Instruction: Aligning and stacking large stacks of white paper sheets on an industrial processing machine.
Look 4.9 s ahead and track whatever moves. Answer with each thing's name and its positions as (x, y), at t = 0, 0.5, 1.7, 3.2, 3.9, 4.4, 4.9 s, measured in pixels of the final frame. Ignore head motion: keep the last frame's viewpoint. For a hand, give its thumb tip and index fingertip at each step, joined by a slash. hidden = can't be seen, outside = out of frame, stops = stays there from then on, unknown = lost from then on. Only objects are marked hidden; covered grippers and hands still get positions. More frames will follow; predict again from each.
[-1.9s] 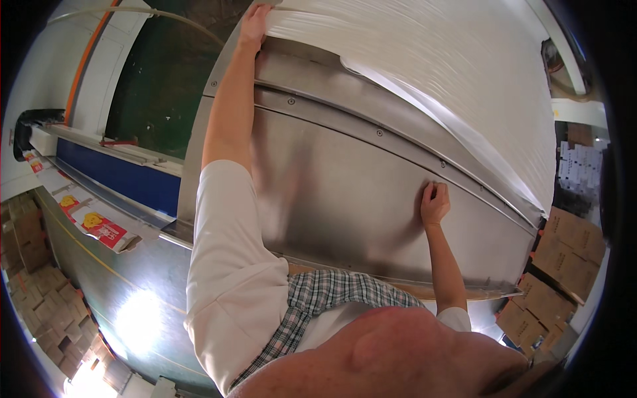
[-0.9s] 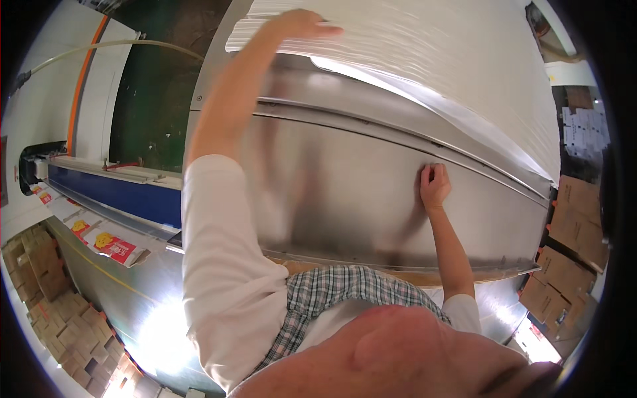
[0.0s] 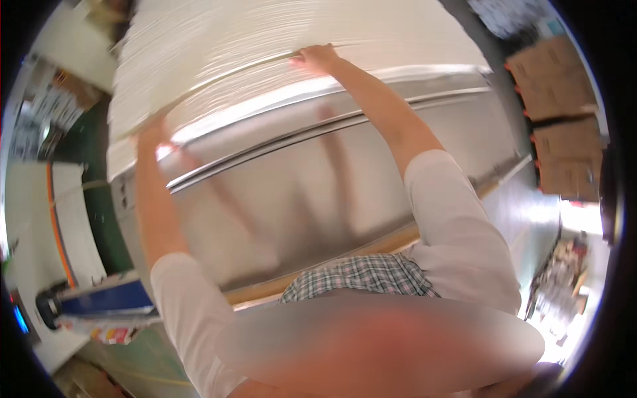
long bundle of white paper sheets: (274, 82) (329, 83) (384, 109) (356, 143) (298, 164) (260, 180) (248, 192)
left hand: (172, 150)/(163, 112) (137, 195)/(127, 157) (142, 189)/(127, 167) (244, 190)/(245, 176) (225, 217)/(216, 204) (122, 209)/(120, 207) (169, 203)/(169, 211)
right hand: (289, 63)/(301, 57) (454, 82)/(432, 55) (501, 95)/(500, 81) (463, 94)/(458, 84) (250, 193)/(244, 190) (204, 229)/(186, 235) (209, 243)/(193, 246)

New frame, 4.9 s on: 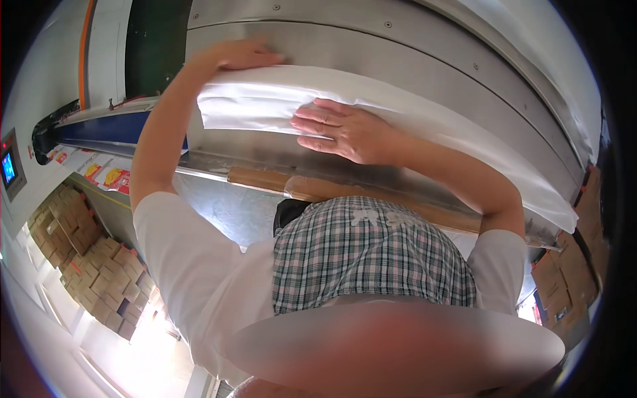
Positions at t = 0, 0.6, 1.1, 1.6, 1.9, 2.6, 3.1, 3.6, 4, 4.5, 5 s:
long bundle of white paper sheets: (398, 109) (419, 125) (450, 140) (497, 160) (496, 153) (501, 164) (475, 154) (400, 163) (321, 143) (239, 143) (122, 176)
left hand: (278, 58)/(265, 64) (198, 100)/(198, 84) (199, 107)/(185, 97) (321, 103)/(293, 90) (319, 102)/(293, 91) (346, 102)/(320, 87) (326, 109)/(304, 99) (353, 163)/(348, 148) (362, 172)/(350, 160) (382, 200)/(381, 186) (281, 60)/(277, 51)
right hand: (327, 145)/(302, 136) (363, 154)/(347, 142) (522, 180)/(527, 171) (556, 204)/(559, 198) (563, 201)/(567, 194) (574, 195)/(573, 191) (563, 175)/(560, 169) (523, 205)/(517, 185) (487, 191)/(480, 169) (384, 151)/(381, 141) (464, 99)/(465, 98)

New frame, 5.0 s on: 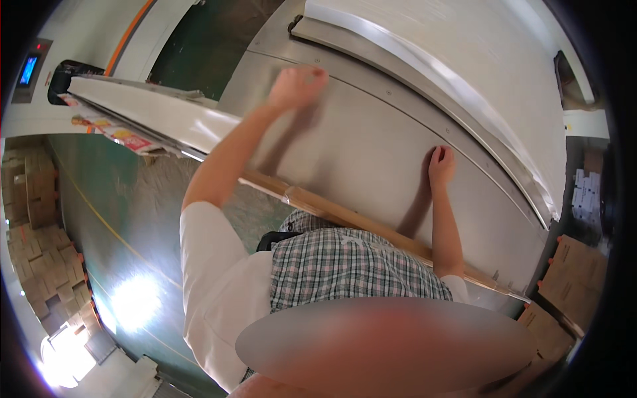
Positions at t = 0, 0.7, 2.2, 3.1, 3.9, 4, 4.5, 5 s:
long bundle of white paper sheets: hidden hidden (440, 77) (417, 69) (430, 69) (428, 70) (436, 79) (479, 117)
left hand: (321, 80)/(319, 75) outside (393, 62)/(399, 34) outside (400, 44)/(390, 28) (396, 61)/(397, 38) (362, 54)/(375, 28) (326, 50)/(337, 21)
right hand: (440, 148)/(441, 148) (441, 158)/(443, 159) (419, 54)/(419, 50) (419, 134)/(421, 133) (419, 127)/(420, 127) (421, 109)/(423, 108) (440, 62)/(446, 67) (524, 180)/(529, 156)

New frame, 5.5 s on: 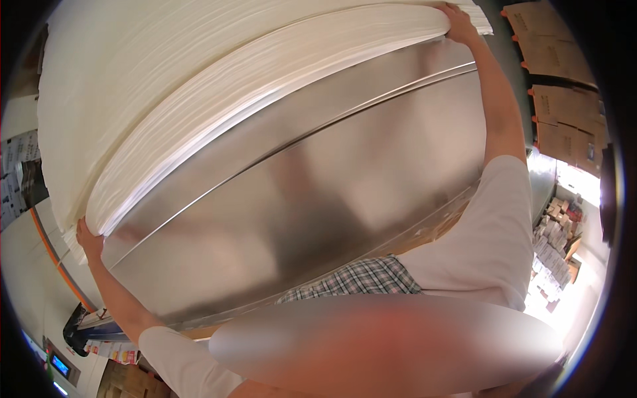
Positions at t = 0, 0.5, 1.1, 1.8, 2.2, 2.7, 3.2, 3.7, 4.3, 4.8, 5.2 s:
long bundle of white paper sheets: (244, 85) (230, 120) (289, 277) (264, 230) (236, 267) (203, 274) (170, 295) (156, 304) (181, 294) (204, 269) (215, 288)
left hand: (98, 232)/(84, 215) (65, 267)/(49, 260) (160, 327)/(147, 321) (132, 287)/(131, 273) (202, 309)/(199, 303) (164, 296)/(152, 289) (110, 303)/(110, 299) (122, 309)/(122, 308) (127, 285)/(130, 285) (130, 310)/(127, 306) (140, 300)/(135, 296)
right hand: (446, 35)/(439, 10) (494, 40)/(495, 18) (477, 160)/(478, 144) (475, 110)/(457, 102) (341, 202)/(325, 188) (201, 286)/(194, 288) (205, 291)/(198, 294) (199, 291)/(193, 292) (227, 270)/(213, 270) (288, 222)/(272, 220) (432, 139)/(432, 131)

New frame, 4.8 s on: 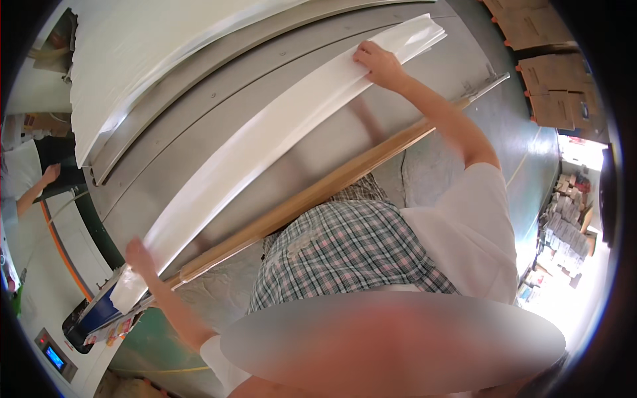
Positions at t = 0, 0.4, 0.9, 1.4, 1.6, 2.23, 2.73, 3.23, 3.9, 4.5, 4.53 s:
long bundle of white paper sheets: (274, 129) (298, 112) (293, 118) (262, 158) (250, 179) (244, 183) (217, 214) (186, 240) (86, 311) stops
left hand: (140, 240)/(137, 238) (161, 210)/(154, 212) (170, 200)/(161, 203) (213, 177)/(204, 169) (312, 136)/(300, 129) (333, 110)/(332, 99) (331, 137)/(326, 122) (313, 150)/(293, 142) (287, 124)/(270, 111) (118, 60)/(119, 63) (117, 59)/(118, 62)
right hand: (368, 69)/(358, 59) (449, 40)/(447, 34) (424, 26)/(427, 20) (386, 69)/(379, 65) (362, 99)/(354, 91) (359, 132)/(352, 131) (343, 121)/(343, 124) (363, 93)/(374, 92) (457, 75)/(464, 70) (465, 94)/(471, 87) (465, 93)/(470, 87)

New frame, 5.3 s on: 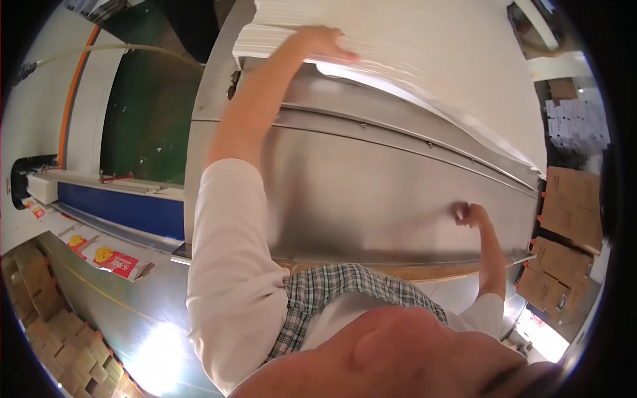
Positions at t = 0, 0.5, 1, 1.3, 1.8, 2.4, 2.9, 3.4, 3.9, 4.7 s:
long bundle of white paper sheets: (393, 75) (414, 93) (443, 104) (449, 112) (456, 122) (468, 134) (438, 184) (425, 180) (392, 204) (346, 186)
left hand: (349, 58)/(332, 35) (341, 90)/(347, 54) (299, 82)/(304, 38) (257, 89)/(262, 44) (223, 85)/(231, 53) (235, 72)/(238, 42) (244, 166)/(245, 137) (238, 150)/(244, 128) (278, 177)/(280, 157) (287, 178)/(296, 158)
right hand: (458, 219)/(468, 218) (364, 64)/(370, 50) (471, 110)/(475, 103) (509, 159)/(507, 131) (525, 169)/(529, 153) (533, 184)/(539, 171) (513, 207)/(518, 194) (517, 204)/(509, 191) (516, 203)/(513, 194) (249, 130)/(245, 116)

